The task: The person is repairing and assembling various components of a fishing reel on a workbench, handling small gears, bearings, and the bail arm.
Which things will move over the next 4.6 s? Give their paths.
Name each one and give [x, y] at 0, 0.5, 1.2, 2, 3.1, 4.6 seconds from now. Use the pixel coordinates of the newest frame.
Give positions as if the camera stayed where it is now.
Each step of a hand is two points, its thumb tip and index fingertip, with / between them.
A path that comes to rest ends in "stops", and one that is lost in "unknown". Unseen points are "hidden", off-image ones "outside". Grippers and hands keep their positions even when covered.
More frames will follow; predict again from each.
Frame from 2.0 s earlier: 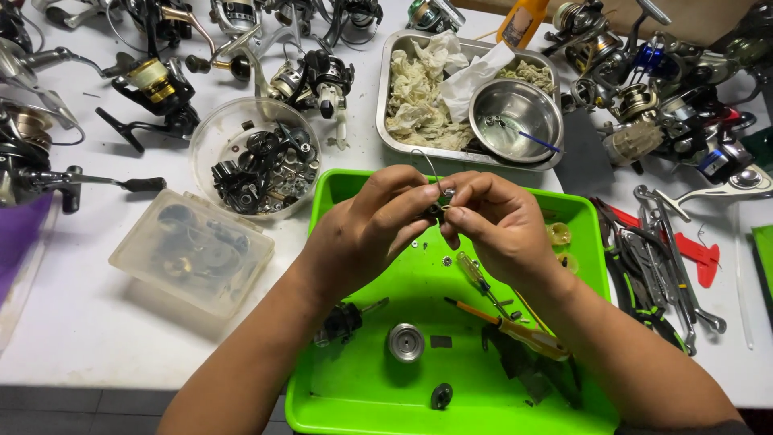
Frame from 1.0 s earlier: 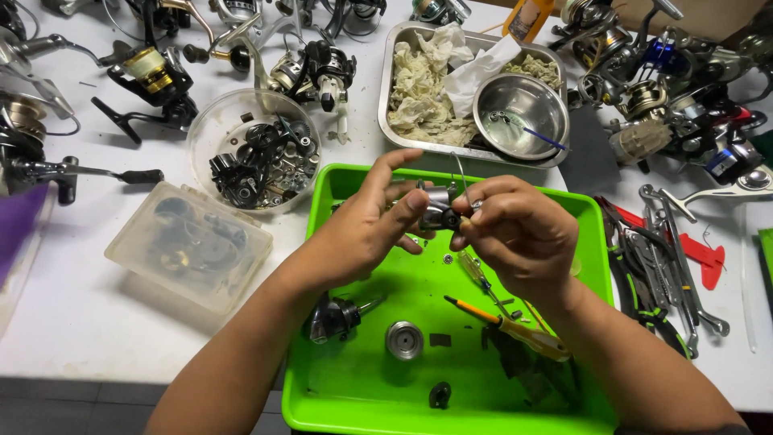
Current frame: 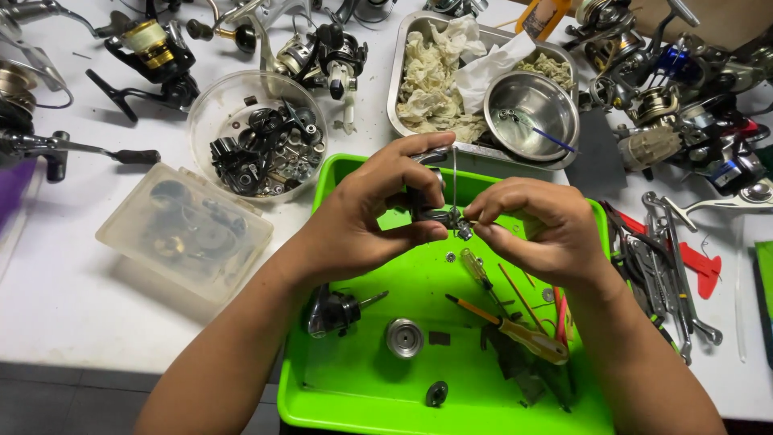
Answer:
left hand: [445, 234]/[434, 208] [448, 236]/[446, 232] [450, 235]/[446, 225] [451, 240]/[444, 227] [423, 227]/[417, 216] [423, 231]/[411, 218]
right hand: [475, 225]/[482, 223] [477, 227]/[483, 226] [477, 238]/[478, 234] [470, 244]/[468, 223] [438, 236]/[439, 223] [487, 113]/[479, 77]

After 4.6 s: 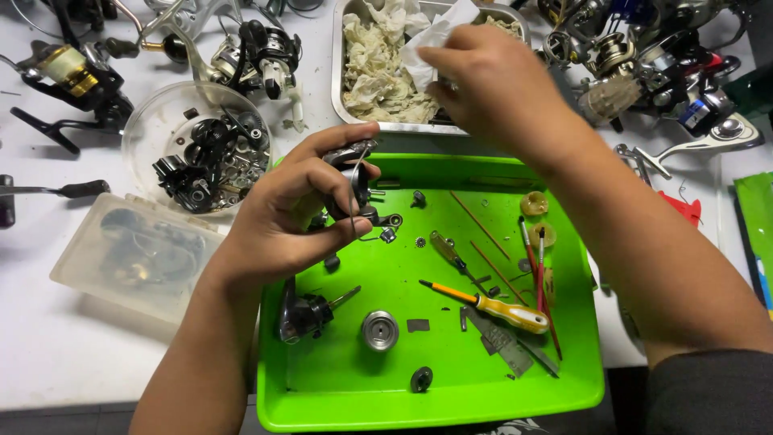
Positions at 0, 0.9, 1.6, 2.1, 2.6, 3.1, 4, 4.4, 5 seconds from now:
reel rotor with wire bail arm: [354, 187] [369, 180] [372, 192] [379, 202] [377, 196] [380, 195] [379, 196] [375, 194] [372, 190]
thin wooden stick: [479, 225] [479, 225] [479, 225] [468, 208] [466, 316] [448, 314] [553, 228] [501, 224] [468, 252]
left hand: [364, 225]/[345, 215] [384, 216]/[365, 209] [384, 229]/[370, 222] [386, 235]/[376, 233] [386, 232]/[375, 228] [390, 227]/[378, 226] [390, 231]/[378, 229] [388, 227]/[377, 223] [386, 225]/[374, 219]

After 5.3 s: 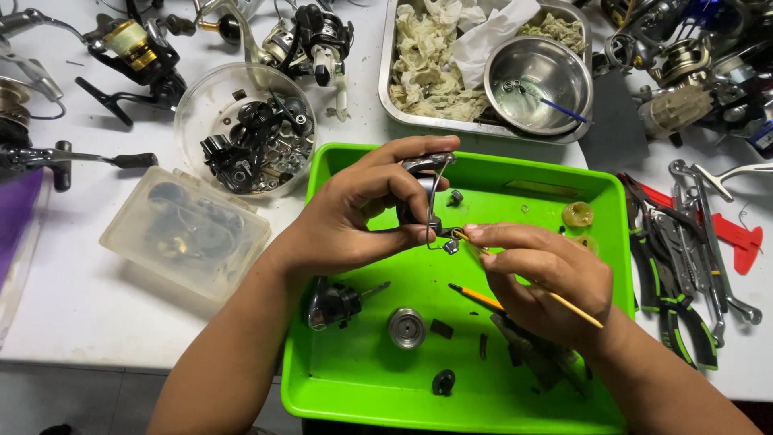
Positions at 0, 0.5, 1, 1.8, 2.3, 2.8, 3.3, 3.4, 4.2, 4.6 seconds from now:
reel rotor with wire bail arm: [422, 193] [421, 194] [422, 196] [397, 172] [393, 175] [389, 176] [396, 179] [397, 180] [412, 195] [416, 200]
thin wooden stick: [529, 279] [529, 285] [540, 267] [473, 211] hidden hidden hidden hidden [463, 236] [452, 229]
left hand: [434, 233]/[422, 225] [433, 234]/[422, 226] [433, 231]/[422, 225] [417, 211]/[397, 200] [414, 217]/[393, 203] [409, 213]/[392, 201] [414, 216]/[397, 205] [415, 214]/[399, 206] [424, 227]/[415, 223] [426, 232]/[421, 230]
right hand: [485, 264]/[489, 265] [483, 267]/[488, 267] [494, 250]/[500, 253] [455, 233]/[452, 225] [461, 229]/[465, 205] [427, 219]/[431, 214] [425, 218]/[421, 214] [424, 221]/[418, 214] [471, 244]/[474, 239] [469, 243]/[468, 242]

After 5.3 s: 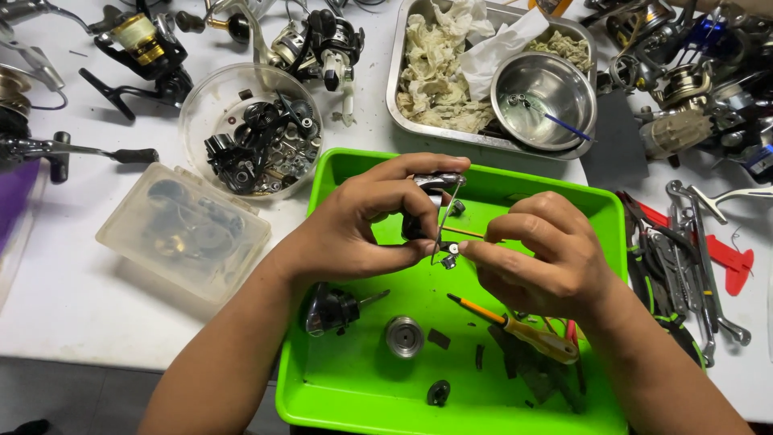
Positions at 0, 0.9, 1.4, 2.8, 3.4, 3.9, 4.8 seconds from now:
reel rotor with wire bail arm: [429, 211] [431, 213] [430, 212] [434, 210] [430, 201] [428, 195] [413, 199]
thin wooden stick: [476, 236] hidden hidden [456, 225] [492, 235] [439, 228] hidden
left hand: [435, 245]/[427, 245] [437, 246]/[430, 244] [437, 247]/[429, 245] [441, 243]/[436, 242] [442, 236]/[437, 226] [447, 247]/[457, 200] [450, 227]/[460, 211]
right hand: [478, 252]/[463, 247] [451, 258]/[448, 242] [432, 252]/[434, 236] [464, 250]/[456, 238] [457, 249]/[451, 231] [472, 230]/[460, 213] [459, 232]/[451, 216]

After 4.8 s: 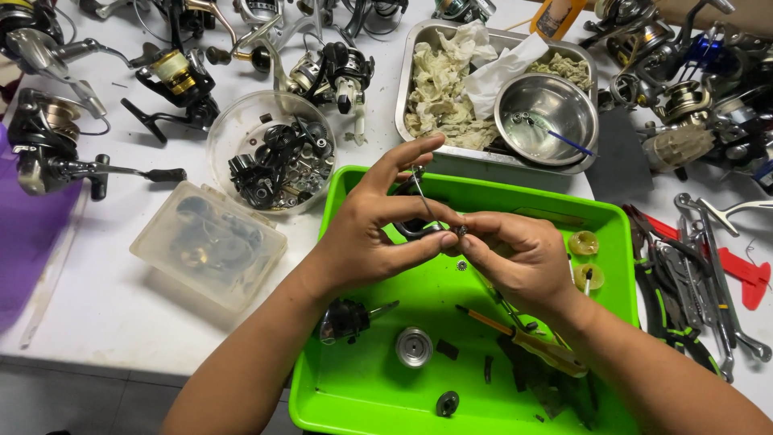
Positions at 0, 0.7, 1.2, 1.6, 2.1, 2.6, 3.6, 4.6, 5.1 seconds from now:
reel rotor with wire bail arm: [418, 210] [420, 208] [433, 224] [431, 229] [428, 230] [433, 231] [442, 232] [428, 212] [440, 202]
right hand: [462, 242]/[455, 227] [464, 237]/[455, 222] [466, 239]/[457, 226] [464, 239]/[456, 230] [465, 241]/[457, 232] [461, 243]/[455, 231] [459, 238]/[449, 223] [463, 238]/[462, 216] [469, 244]/[501, 221]

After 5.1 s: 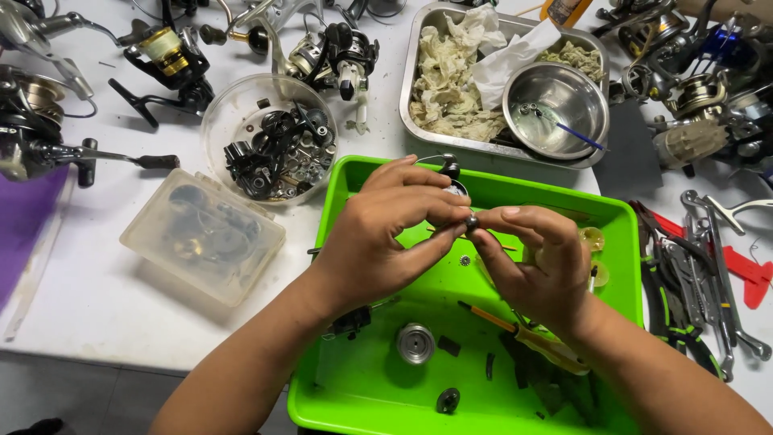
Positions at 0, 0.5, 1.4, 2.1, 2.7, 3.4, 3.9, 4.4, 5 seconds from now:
reel rotor with wire bail arm: [448, 196] [459, 192] [464, 188] [472, 189] [469, 194] [490, 207] [465, 198] [465, 225] [466, 244]
left hand: [464, 229]/[464, 219] [463, 229]/[465, 216] [465, 228]/[478, 212] [467, 239]/[491, 228] [463, 267]/[499, 251] [469, 293]/[510, 278] [476, 247]/[493, 227] [461, 223]/[469, 189] [462, 226]/[464, 209]
right hand: [476, 240]/[511, 217] [478, 239]/[513, 232] [484, 243]/[515, 250] [490, 253]/[521, 267] [499, 266]/[504, 257] [532, 300]/[523, 280] [494, 255]/[503, 251] [474, 232]/[486, 203] [485, 226]/[475, 198]

